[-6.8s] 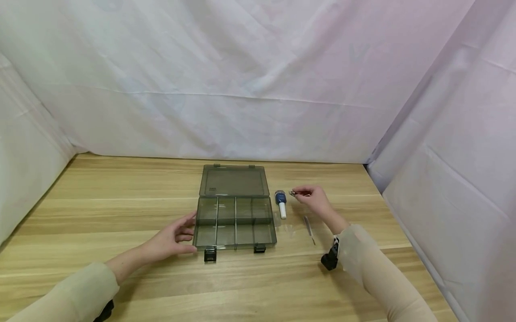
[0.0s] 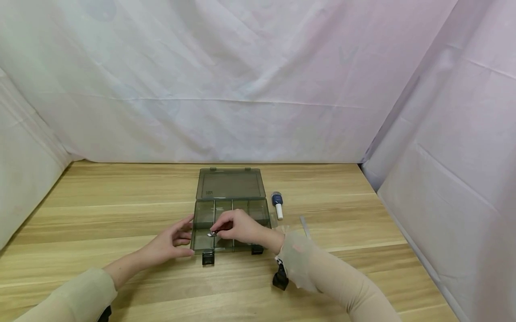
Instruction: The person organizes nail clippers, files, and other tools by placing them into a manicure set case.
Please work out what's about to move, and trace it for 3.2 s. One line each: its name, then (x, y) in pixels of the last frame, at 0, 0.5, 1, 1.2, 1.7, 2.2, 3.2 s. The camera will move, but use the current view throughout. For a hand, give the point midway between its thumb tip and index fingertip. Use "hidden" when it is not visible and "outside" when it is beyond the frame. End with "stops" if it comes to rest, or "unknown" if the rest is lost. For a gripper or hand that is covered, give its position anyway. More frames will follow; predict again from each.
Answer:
black and silver nail clippers: (216, 233) (217, 234) (218, 235) (219, 234) (217, 236) (219, 236) (225, 241)

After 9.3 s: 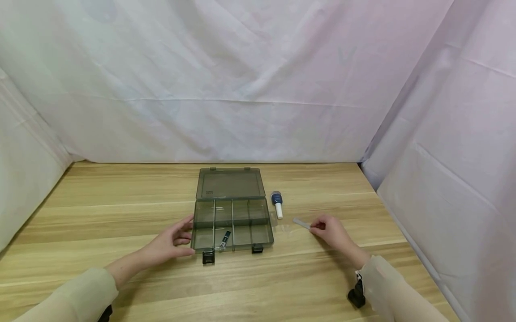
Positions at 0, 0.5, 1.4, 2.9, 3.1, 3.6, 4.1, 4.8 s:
metal nail file: (308, 226) (307, 224) (310, 214) (303, 209) (302, 209) (295, 208) (288, 209) (276, 215)
right hand: (313, 231) (313, 226) (315, 217) (308, 211) (307, 210) (301, 209) (294, 211) (282, 217)

